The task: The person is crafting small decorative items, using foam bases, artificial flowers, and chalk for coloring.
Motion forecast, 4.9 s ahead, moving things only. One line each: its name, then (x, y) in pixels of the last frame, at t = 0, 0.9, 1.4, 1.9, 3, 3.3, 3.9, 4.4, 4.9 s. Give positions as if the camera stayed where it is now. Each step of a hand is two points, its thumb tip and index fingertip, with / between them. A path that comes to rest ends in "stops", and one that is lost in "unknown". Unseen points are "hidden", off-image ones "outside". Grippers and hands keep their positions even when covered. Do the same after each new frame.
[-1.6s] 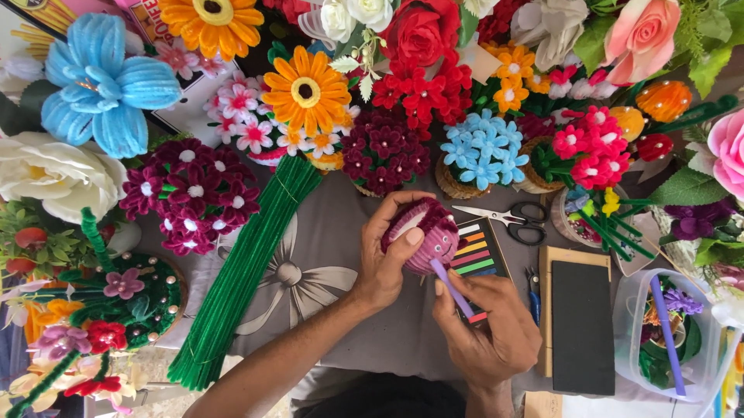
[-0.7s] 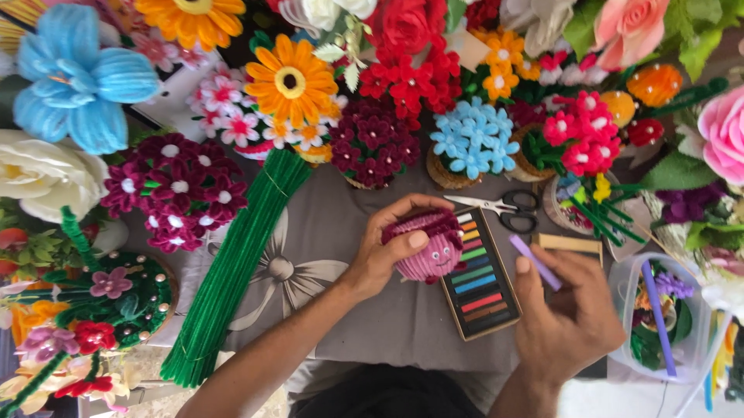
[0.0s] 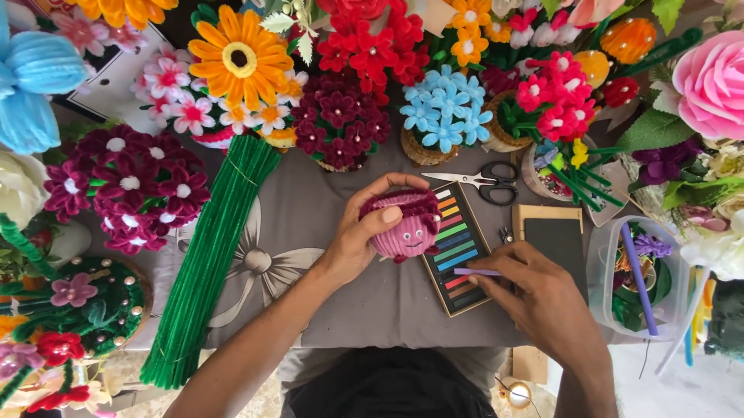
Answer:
light purple chalk stick: (478, 272) (455, 273) (465, 268) (461, 272) stops
right hand: (477, 282)/(465, 267) (472, 279)/(459, 270) (474, 274)/(475, 258) (480, 274)/(479, 256) (485, 284)/(482, 268) (488, 283)/(483, 266) (490, 267)/(484, 251) (503, 249)/(484, 239) (484, 233)/(463, 214)

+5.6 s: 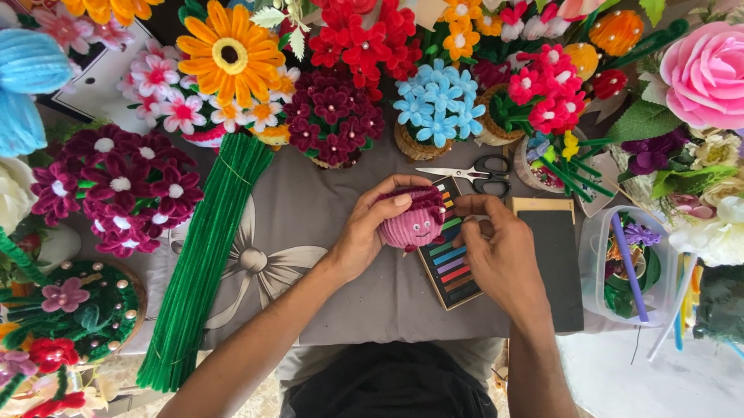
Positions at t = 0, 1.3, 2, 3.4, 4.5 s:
pink pipe-cleaner pot with a smiley face: (410, 219) (407, 215) (408, 213) (410, 214) (378, 208)
pink chalk stick: (450, 214) (450, 217) (454, 232) (545, 212) (458, 226)
left hand: (406, 203)/(431, 181) (401, 195)/(426, 177) (397, 193)/(425, 177) (400, 196)/(429, 177) (368, 201)/(392, 156)
right hand: (473, 223)/(455, 205) (468, 214)/(455, 197) (448, 236)/(447, 225) (543, 220)/(544, 218) (457, 231)/(461, 203)

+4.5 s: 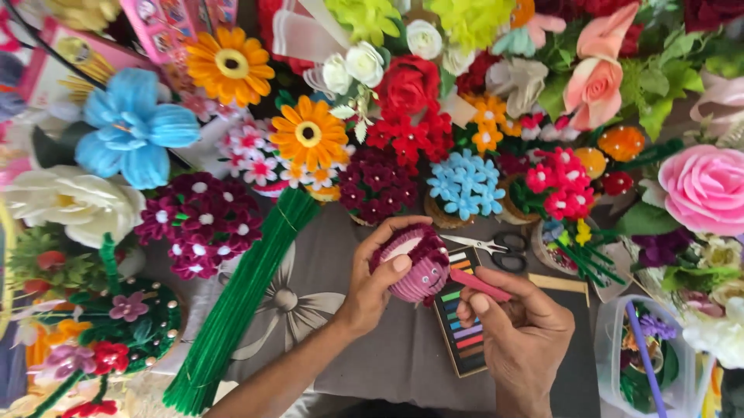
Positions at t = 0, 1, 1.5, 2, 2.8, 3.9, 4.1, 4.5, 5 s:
pink pipe-cleaner pot with a smiley face: (413, 264) (385, 222) (389, 222) (388, 222) (389, 223) stops
pink chalk stick: (480, 286) (431, 274) (426, 269) (423, 271) (429, 273) (426, 276) (423, 275) (425, 276) (434, 278)
left hand: (406, 256)/(427, 222) (379, 216)/(386, 183) (384, 219)/(390, 184) (385, 217)/(391, 184) stops
right hand: (478, 293)/(483, 269) (425, 286)/(439, 273) (420, 284)/(433, 272) (418, 285)/(430, 274) (420, 286)/(435, 275) (420, 288)/(434, 278) (418, 287)/(431, 279) (419, 288)/(433, 281) (426, 293)/(440, 281)

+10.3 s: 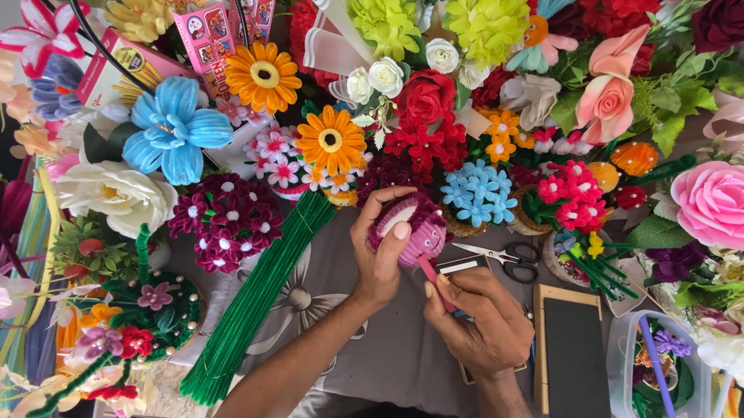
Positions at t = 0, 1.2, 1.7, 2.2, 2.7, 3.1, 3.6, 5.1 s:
pink pipe-cleaner pot with a smiley face: (408, 231) (412, 233) (411, 233) (427, 245) (415, 232) stops
pink chalk stick: (436, 283) (448, 283) (442, 285) (489, 281) (462, 279) (460, 274) stops
left hand: (405, 226)/(413, 195) (409, 229)/(416, 197) (407, 227)/(415, 196) (414, 234)/(442, 209) (399, 213)/(429, 195) (405, 222)/(432, 197) stops
right hand: (429, 295)/(441, 291) (437, 294)/(451, 290) (433, 296)/(448, 291) (484, 288)/(500, 276) (457, 287)/(476, 276) (455, 285)/(472, 273) (454, 282)/(471, 272) (454, 278)/(469, 273)

